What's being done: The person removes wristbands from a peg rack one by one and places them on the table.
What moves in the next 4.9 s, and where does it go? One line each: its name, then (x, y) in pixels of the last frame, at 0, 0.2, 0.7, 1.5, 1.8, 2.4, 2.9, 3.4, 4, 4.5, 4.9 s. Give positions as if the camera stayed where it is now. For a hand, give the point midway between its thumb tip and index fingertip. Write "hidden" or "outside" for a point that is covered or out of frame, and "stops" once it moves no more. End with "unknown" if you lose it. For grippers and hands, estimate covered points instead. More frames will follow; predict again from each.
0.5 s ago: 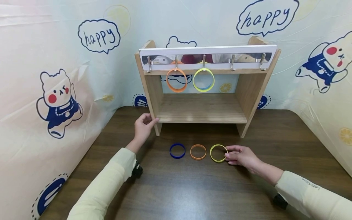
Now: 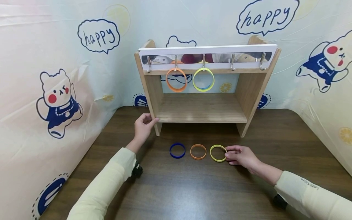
right hand: (220, 152) (220, 153) (220, 153) (223, 143) (222, 135) (220, 118) (217, 104) (214, 95) (212, 86) (208, 83) (207, 82)

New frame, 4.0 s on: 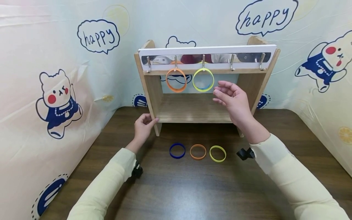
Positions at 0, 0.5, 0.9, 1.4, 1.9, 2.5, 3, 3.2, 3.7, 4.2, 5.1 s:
yellow wristband: (203, 80) (203, 80) (203, 80) (203, 80) (203, 80) (204, 79) (206, 77) (207, 78) (211, 85) (208, 99) (194, 127)
right hand: (212, 86) (208, 83) (207, 83) (206, 83) (207, 82) (209, 78) (211, 76) (212, 77) (215, 83) (213, 97) (196, 125)

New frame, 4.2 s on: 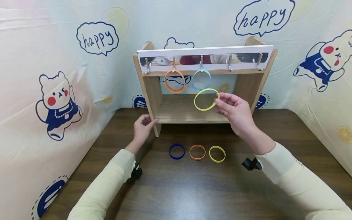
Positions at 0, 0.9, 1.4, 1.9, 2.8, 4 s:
yellow wristband: (207, 100) (192, 128) (186, 138) (182, 146) (175, 159) (172, 171)
right hand: (211, 97) (195, 125) (189, 135) (185, 143) (178, 156) (174, 167)

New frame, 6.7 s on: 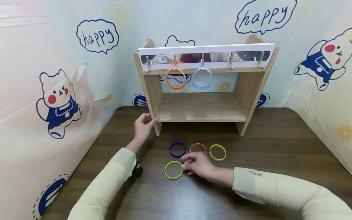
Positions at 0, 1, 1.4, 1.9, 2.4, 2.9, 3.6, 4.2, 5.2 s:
right hand: (176, 164) (183, 136) (193, 116) (203, 95) (207, 85) (204, 82) (204, 81) (205, 79) (210, 71)

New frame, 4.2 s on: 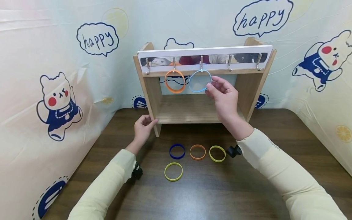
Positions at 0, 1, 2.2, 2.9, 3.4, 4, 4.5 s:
light blue wristband: (200, 81) (204, 76) (201, 102) (197, 125) (194, 141) (193, 153) (195, 161)
right hand: (204, 80) (209, 72) (206, 95) (199, 119) (196, 136) (196, 148) (198, 156)

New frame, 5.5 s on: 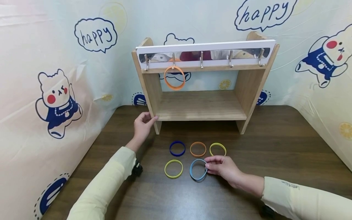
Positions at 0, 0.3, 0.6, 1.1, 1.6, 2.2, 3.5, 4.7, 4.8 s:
right hand: (200, 164) (200, 165) (199, 165) (199, 166) (199, 167) (200, 166) (191, 119) (179, 83) (178, 82)

